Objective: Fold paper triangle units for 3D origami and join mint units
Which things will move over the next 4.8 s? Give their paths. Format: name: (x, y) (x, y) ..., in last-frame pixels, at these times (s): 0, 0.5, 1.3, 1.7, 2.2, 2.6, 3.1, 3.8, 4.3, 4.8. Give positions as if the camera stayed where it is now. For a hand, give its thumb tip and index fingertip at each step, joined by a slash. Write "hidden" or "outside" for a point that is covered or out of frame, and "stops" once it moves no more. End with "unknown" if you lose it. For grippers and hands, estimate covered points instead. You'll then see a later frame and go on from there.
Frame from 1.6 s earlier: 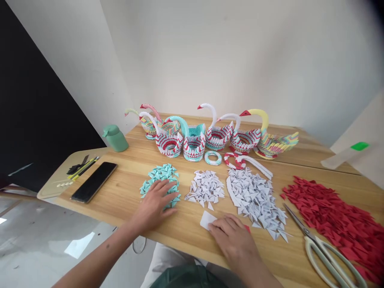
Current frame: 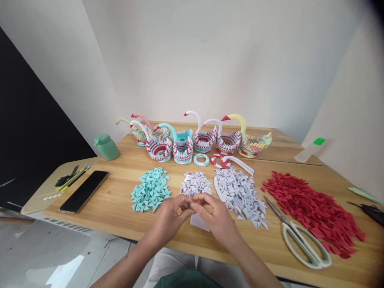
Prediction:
mint folded paper triangle unit: hidden (195, 203) (195, 179) (193, 182) (192, 191) (191, 198) (188, 197) (188, 198) (199, 183) (202, 186)
mint folded paper triangle unit: hidden hidden hidden hidden hidden hidden (175, 165) (170, 171) (197, 183) (200, 182)
left hand: (195, 208)/(194, 207) (198, 204)/(195, 205) (192, 182)/(194, 173) (193, 182)/(194, 181) (193, 192)/(193, 197) (165, 167)/(168, 168) (174, 165)/(175, 164) (171, 169)/(172, 170) (201, 188)/(198, 188) (201, 182)/(200, 190)
right hand: (194, 202)/(191, 201) (197, 201)/(193, 203) (198, 180)/(193, 177) (199, 184)/(193, 184) (196, 191)/(192, 191) (195, 192)/(192, 198) (192, 193)/(188, 199) (193, 193)/(191, 197) (203, 183)/(200, 186) (202, 179)/(201, 185)

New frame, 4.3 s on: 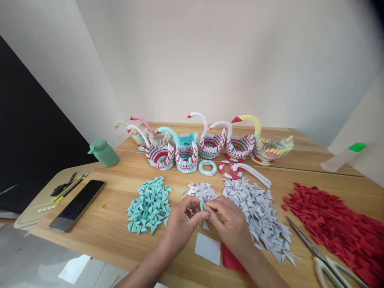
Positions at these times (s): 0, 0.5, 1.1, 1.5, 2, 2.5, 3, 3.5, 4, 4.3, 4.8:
mint folded paper triangle unit: (201, 206) (205, 205) (206, 206) (207, 205) stops
left hand: (206, 212)/(203, 212) (206, 206)/(206, 215) (209, 203)/(205, 195) (210, 200)/(209, 193) (204, 206)/(207, 200) (204, 203)/(206, 207) (206, 202)/(206, 209) (207, 203)/(208, 206) (206, 202)/(207, 208) stops
right hand: (208, 206)/(204, 210) (208, 202)/(206, 208) (209, 203)/(206, 203) (212, 201)/(206, 200) (214, 201)/(208, 200) (213, 201)/(207, 199) (211, 203)/(205, 199) (211, 203)/(207, 201) (213, 201)/(206, 198) stops

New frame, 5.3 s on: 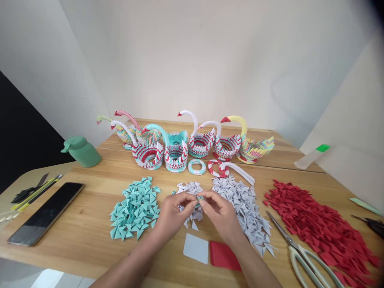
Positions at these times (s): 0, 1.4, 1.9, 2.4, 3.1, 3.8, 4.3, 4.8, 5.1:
left hand: (196, 202)/(197, 206) (195, 201)/(196, 207) (195, 195)/(190, 193) (195, 195)/(191, 195) (199, 202)/(199, 199) (198, 201)/(199, 208) (198, 198)/(194, 206) stops
right hand: (200, 200)/(196, 196) (201, 202)/(195, 199) (205, 200)/(201, 192) (212, 217)/(219, 227) (201, 199)/(206, 208) (201, 201)/(207, 210) (201, 200)/(200, 209) stops

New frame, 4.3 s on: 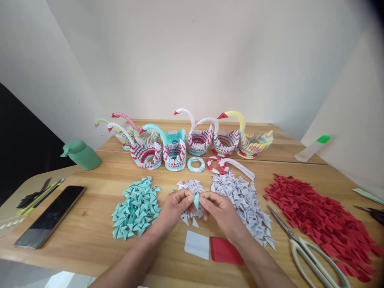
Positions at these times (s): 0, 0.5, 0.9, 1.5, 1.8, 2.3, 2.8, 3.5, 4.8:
left hand: (196, 195)/(194, 203) (197, 196)/(193, 204) (197, 196)/(193, 204) (197, 196)/(193, 204) (197, 196)/(193, 205) (197, 197)/(194, 205) (197, 196)/(194, 202) (199, 200)/(194, 197) (196, 199)/(195, 194)
right hand: (200, 198)/(199, 206) (199, 198)/(199, 206) (199, 199)/(198, 205) (200, 198)/(199, 207) (200, 198)/(200, 207) (200, 198)/(201, 208) (200, 198)/(200, 203) (201, 201)/(195, 198) (203, 198)/(198, 200)

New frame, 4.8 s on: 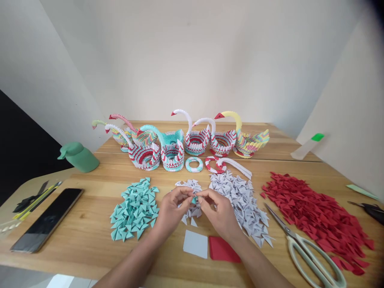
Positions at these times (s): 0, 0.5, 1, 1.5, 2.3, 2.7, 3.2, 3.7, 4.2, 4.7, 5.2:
left hand: (194, 198)/(193, 194) (197, 202)/(195, 199) (196, 198)/(195, 201) (198, 201)/(194, 202) (194, 194)/(190, 202) (195, 195)/(191, 203) (195, 196)/(192, 204) (199, 201)/(195, 203) stops

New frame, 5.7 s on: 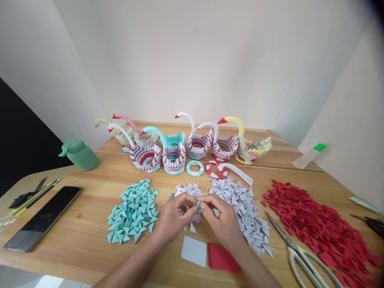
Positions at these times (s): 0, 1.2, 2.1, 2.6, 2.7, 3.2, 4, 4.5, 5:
left hand: (197, 207)/(197, 205) (196, 206)/(196, 210) (195, 206)/(194, 211) (197, 203)/(194, 200) (198, 204)/(194, 204) (196, 200)/(192, 208) stops

